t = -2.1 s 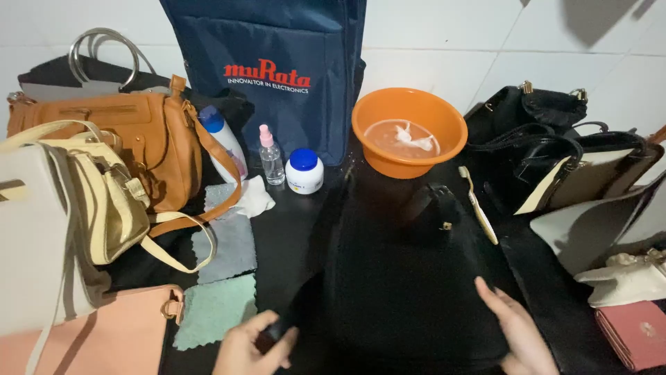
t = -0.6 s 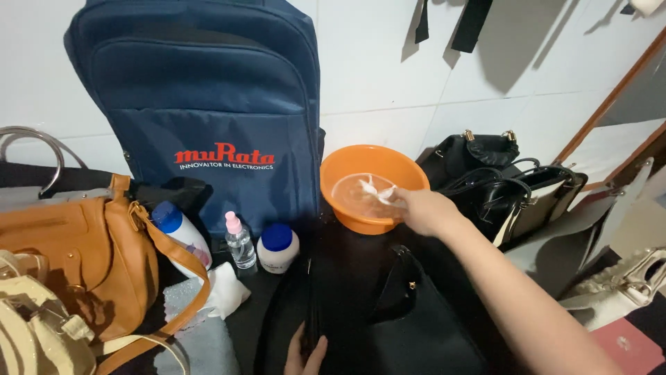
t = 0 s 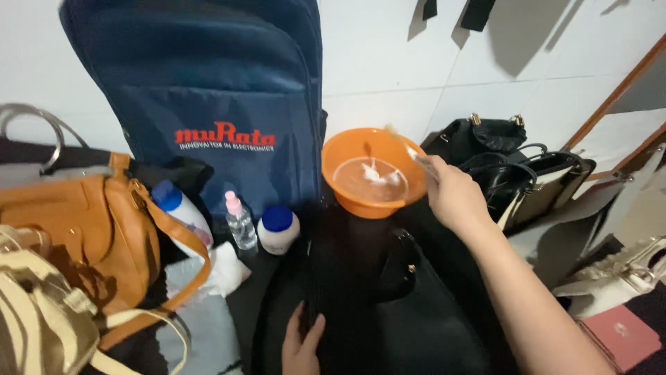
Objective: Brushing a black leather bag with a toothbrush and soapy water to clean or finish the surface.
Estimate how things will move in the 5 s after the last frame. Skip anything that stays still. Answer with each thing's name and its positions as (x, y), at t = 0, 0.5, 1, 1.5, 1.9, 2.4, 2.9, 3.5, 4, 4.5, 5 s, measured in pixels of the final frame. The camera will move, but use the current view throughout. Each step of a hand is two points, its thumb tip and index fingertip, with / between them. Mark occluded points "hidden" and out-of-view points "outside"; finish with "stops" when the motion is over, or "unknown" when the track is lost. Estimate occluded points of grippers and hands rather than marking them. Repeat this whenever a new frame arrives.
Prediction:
white and yellow toothbrush: (414, 154) (387, 292) (375, 334) (368, 339) (363, 310) (365, 313) (366, 306) (384, 343) (389, 352) (374, 332) (373, 331)
black leather shoulder bag: (390, 328) (394, 345) stops
left hand: (321, 312)/(302, 305) (304, 313)/(308, 303) (303, 317)/(306, 302) stops
right hand: (429, 177)/(419, 161) (418, 311)/(407, 305) (410, 364)/(394, 340) (404, 367)/(382, 340) (386, 327)/(370, 314) (389, 327)/(375, 316) (391, 321)/(376, 309) (414, 368)/(395, 349) (420, 374)/(402, 358) (404, 343)/(387, 328) (403, 342)/(388, 329)

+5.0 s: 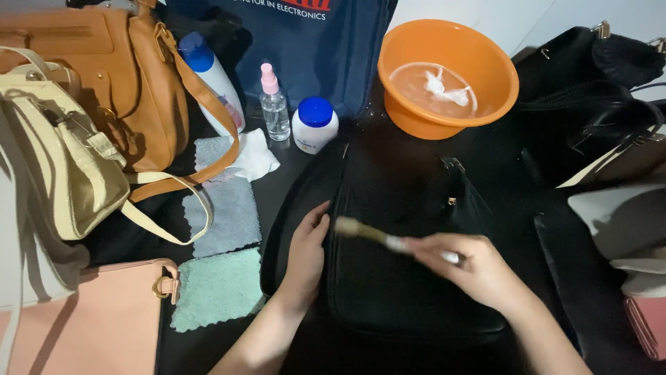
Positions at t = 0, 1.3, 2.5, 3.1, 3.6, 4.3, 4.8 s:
white and yellow toothbrush: (395, 242) (405, 276) (410, 280) (415, 278) (412, 280) (414, 298) (409, 303)
left hand: (325, 217)/(329, 201) (325, 215)/(333, 201) (322, 210)/(337, 201) (327, 215)/(337, 203) (338, 210)/(339, 203) stops
right hand: (423, 263)/(409, 247) (430, 292)/(414, 281) (441, 297)/(418, 280) (441, 299)/(424, 289) (439, 302)/(419, 282) (441, 315)/(424, 303) (439, 314)/(424, 308)

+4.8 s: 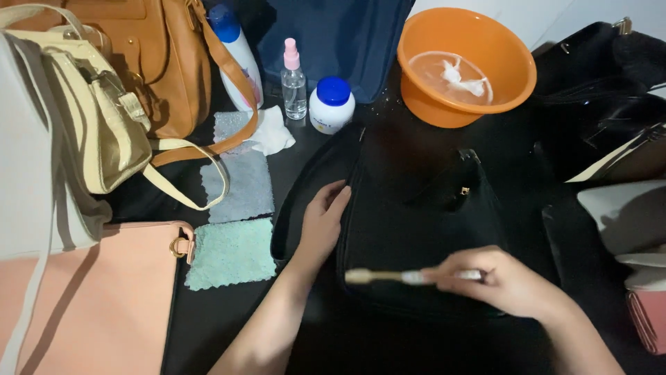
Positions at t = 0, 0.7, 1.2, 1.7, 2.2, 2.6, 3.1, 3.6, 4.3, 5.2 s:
white and yellow toothbrush: (412, 277) (422, 275) (428, 280) (441, 240) (439, 273) (440, 241) (434, 264) (444, 275) (449, 265) (435, 232)
right hand: (442, 288)/(427, 283) (451, 298)/(433, 283) (454, 306)/(436, 287) (461, 266)/(449, 249) (466, 311)/(455, 297) (460, 270)/(450, 251) (458, 298)/(443, 281) (467, 312)/(453, 290) (473, 295)/(461, 278) (454, 258)/(444, 241)

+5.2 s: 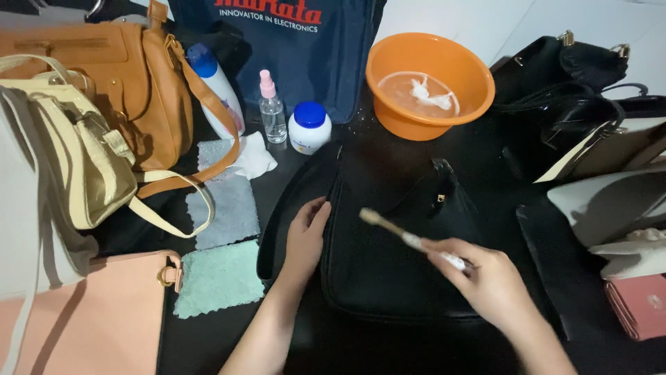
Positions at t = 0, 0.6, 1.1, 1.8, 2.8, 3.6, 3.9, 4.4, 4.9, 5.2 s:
white and yellow toothbrush: (413, 240) (443, 263) (462, 102) (501, 42) (469, 273) (439, 272) (435, 270) (439, 270) (477, 233) (475, 242)
right hand: (433, 263)/(422, 247) (466, 300)/(453, 274) (479, 119)/(467, 102) (510, 66)/(503, 50) (487, 317)/(479, 286) (466, 310)/(459, 294) (462, 305)/(451, 292) (462, 304)/(447, 280) (500, 268)/(486, 240) (496, 274)/(491, 260)

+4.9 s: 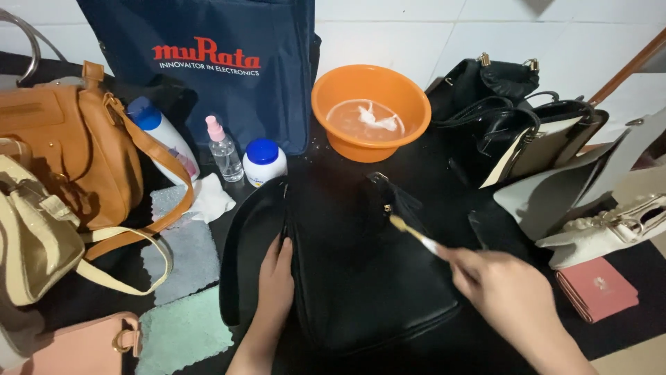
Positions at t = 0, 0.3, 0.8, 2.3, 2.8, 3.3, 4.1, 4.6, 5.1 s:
white and yellow toothbrush: (430, 244) (429, 252) (424, 214) (456, 251) (392, 325) (420, 282) (381, 285) (403, 319) (419, 298)
right hand: (454, 274)/(439, 248) (452, 280)/(446, 267) (450, 237)/(437, 220) (486, 274)/(470, 260) (424, 360)/(405, 335) (442, 319)/(435, 293) (403, 322)/(393, 293) (443, 364)/(434, 345) (445, 338)/(461, 351)

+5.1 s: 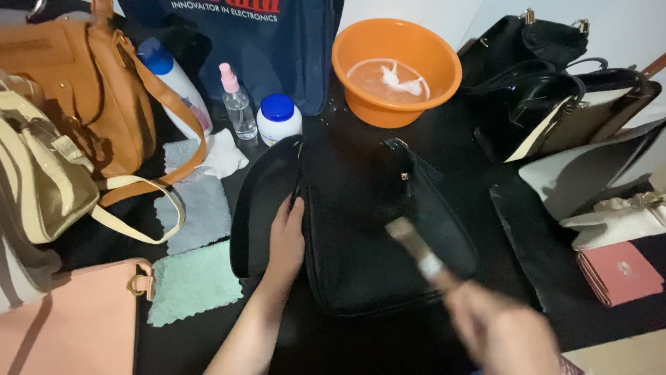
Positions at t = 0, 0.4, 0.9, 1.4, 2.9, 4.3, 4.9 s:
white and yellow toothbrush: (430, 266) (404, 305) (433, 283) (430, 331) (421, 58) (453, 262) (436, 242)
black leather shoulder bag: (381, 242) (382, 241) (383, 240) (382, 240) (359, 215) (367, 226) (369, 223)
left hand: (299, 197)/(300, 187) (299, 195)/(301, 184) (298, 196)/(297, 187) (297, 197)/(295, 189) (277, 193)/(279, 188) (280, 198)/(280, 186) (281, 200)/(282, 186)
right hand: (454, 306)/(468, 320) (439, 334)/(424, 311) (458, 334)/(444, 314) (464, 324)/(494, 358) (438, 63)/(427, 61) (482, 306)/(463, 285) (458, 290)/(445, 268)

